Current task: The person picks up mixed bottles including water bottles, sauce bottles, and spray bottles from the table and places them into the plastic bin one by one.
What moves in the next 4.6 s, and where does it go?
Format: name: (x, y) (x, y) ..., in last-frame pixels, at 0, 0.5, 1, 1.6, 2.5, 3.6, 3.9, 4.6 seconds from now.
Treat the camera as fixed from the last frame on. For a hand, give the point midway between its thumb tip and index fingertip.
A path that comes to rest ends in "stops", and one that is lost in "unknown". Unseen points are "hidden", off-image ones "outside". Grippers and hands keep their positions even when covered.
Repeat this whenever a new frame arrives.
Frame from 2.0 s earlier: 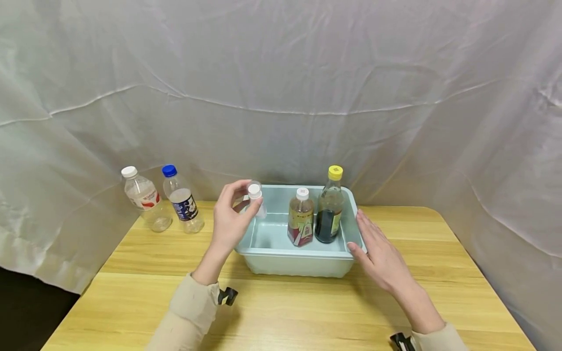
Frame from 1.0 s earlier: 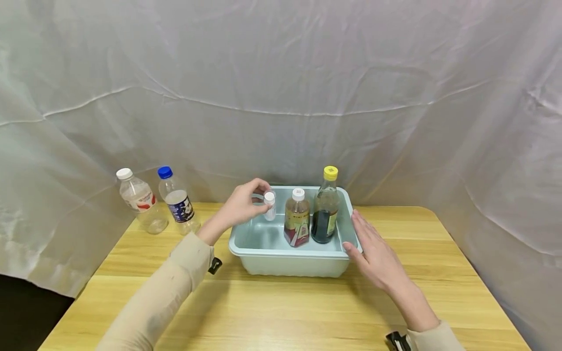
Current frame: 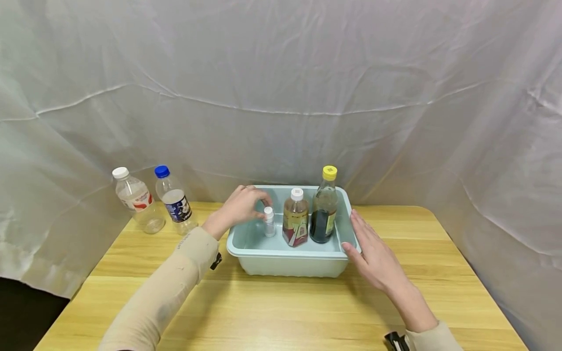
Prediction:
blue-capped bottle with dark blue label: (175, 202) (175, 202) (175, 202) (175, 202) (175, 202) (176, 201) (180, 197) (187, 184)
left hand: (270, 214) (270, 210) (262, 195) (196, 176) (170, 186) (172, 188) (176, 184) (180, 173)

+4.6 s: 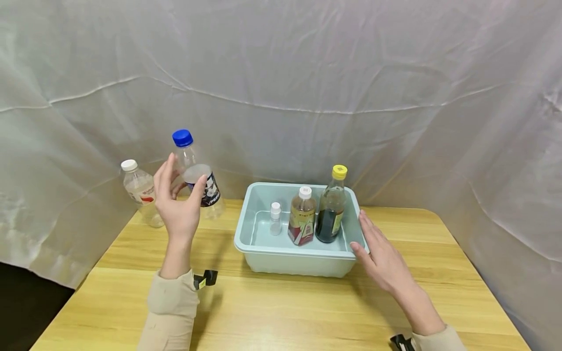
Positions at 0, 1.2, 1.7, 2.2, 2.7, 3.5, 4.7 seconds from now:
blue-capped bottle with dark blue label: (199, 178) (287, 203) (315, 212) (331, 220) (336, 224) stops
left hand: (190, 168) (282, 199) (312, 207) (329, 214) (336, 217) (335, 219) (309, 201)

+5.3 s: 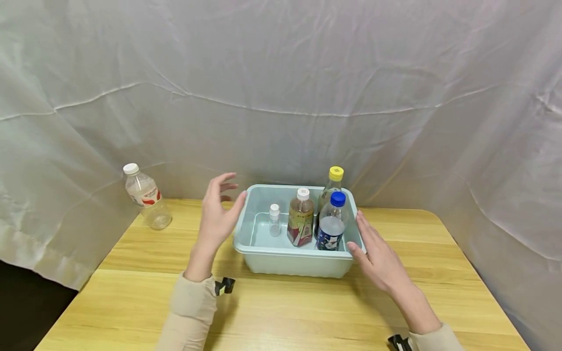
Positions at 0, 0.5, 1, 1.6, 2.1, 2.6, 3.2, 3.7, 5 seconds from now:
clear water bottle with red and white label: (148, 197) (148, 197) (148, 197) (147, 196) (147, 196) (149, 196) (151, 197) (157, 192) (197, 175)
left hand: (242, 184) (182, 176) (144, 179) (137, 179) (139, 181) (141, 183) (143, 184) (149, 178) (187, 169)

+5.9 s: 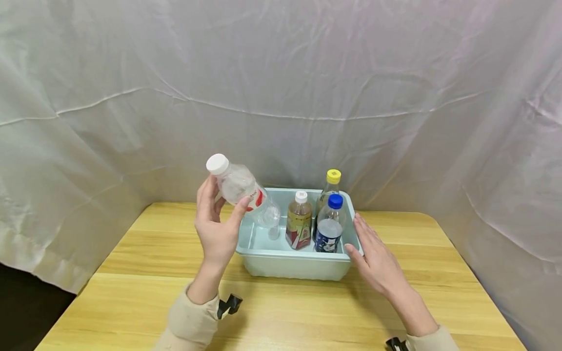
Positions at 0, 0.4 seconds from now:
clear water bottle with red and white label: (247, 192) (265, 203)
left hand: (235, 186) (257, 193)

